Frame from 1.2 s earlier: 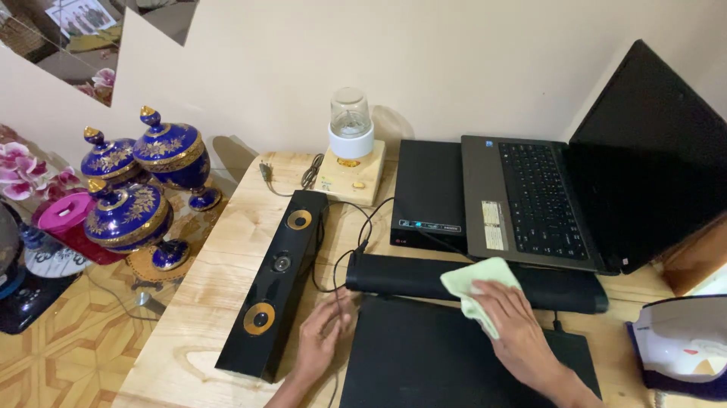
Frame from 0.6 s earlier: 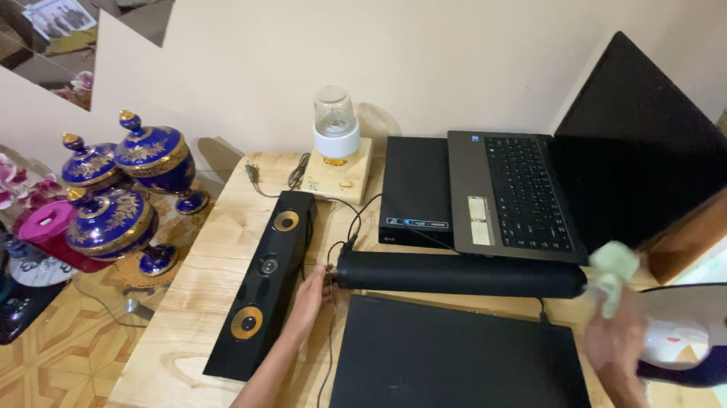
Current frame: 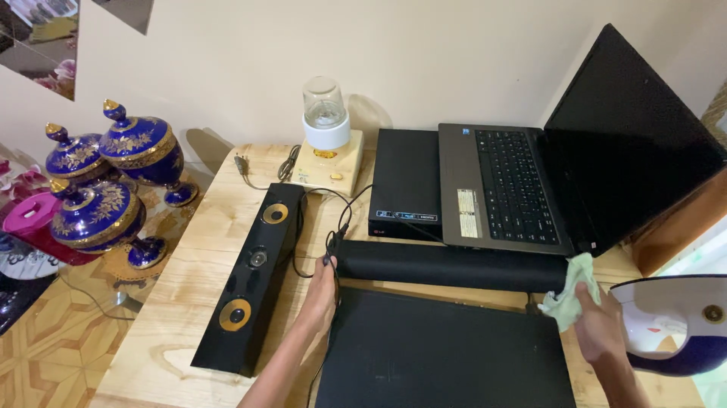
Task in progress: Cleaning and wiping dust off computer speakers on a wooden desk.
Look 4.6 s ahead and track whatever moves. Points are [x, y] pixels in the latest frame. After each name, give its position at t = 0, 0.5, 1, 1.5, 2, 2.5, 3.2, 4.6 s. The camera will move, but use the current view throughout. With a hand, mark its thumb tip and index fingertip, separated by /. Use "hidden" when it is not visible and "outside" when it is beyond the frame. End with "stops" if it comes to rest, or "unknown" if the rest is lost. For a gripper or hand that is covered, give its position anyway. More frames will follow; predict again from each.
light green cloth: [571, 290] [621, 341] [616, 390] [619, 401] [608, 390] [592, 347] [573, 320] [506, 293]
black cylindrical soundbar speaker: [457, 266] [469, 295] [462, 336] [460, 343] [458, 337] [453, 305] stops
closed black laptop: [445, 354] [445, 354] [445, 354] [445, 354] [449, 380] [450, 350] [447, 344] [447, 344]
left hand: [331, 257]/[337, 258] [318, 287]/[318, 275] [311, 316]/[317, 310] [287, 337]/[308, 327] [288, 337]/[319, 331] [302, 314]/[324, 298] [308, 302]/[319, 288] [303, 301]/[313, 288]
right hand: [581, 283]/[574, 277] [629, 341]/[620, 341] [627, 395]/[629, 380] [628, 404]/[628, 388] [605, 397]/[601, 391] [592, 357]/[583, 359] [523, 323]/[519, 296] [460, 322]/[467, 268]

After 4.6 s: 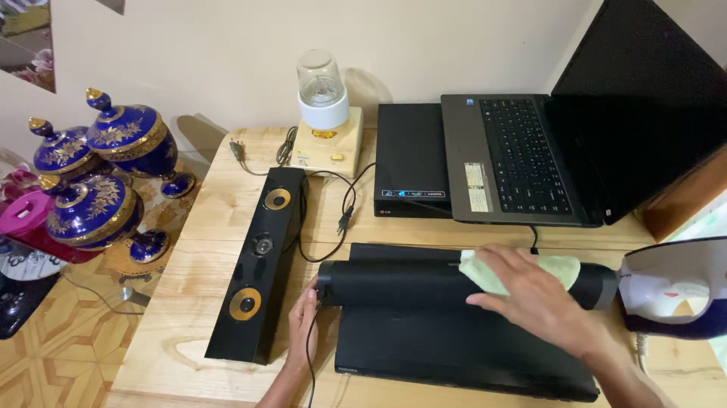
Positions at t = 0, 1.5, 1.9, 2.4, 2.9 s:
light green cloth: [517, 270] [501, 296] [471, 284] [412, 280] [381, 277]
right hand: [471, 302]/[476, 247] [448, 259]/[441, 245] [473, 293]/[474, 249] [429, 292]/[400, 257] [390, 298]/[357, 275]

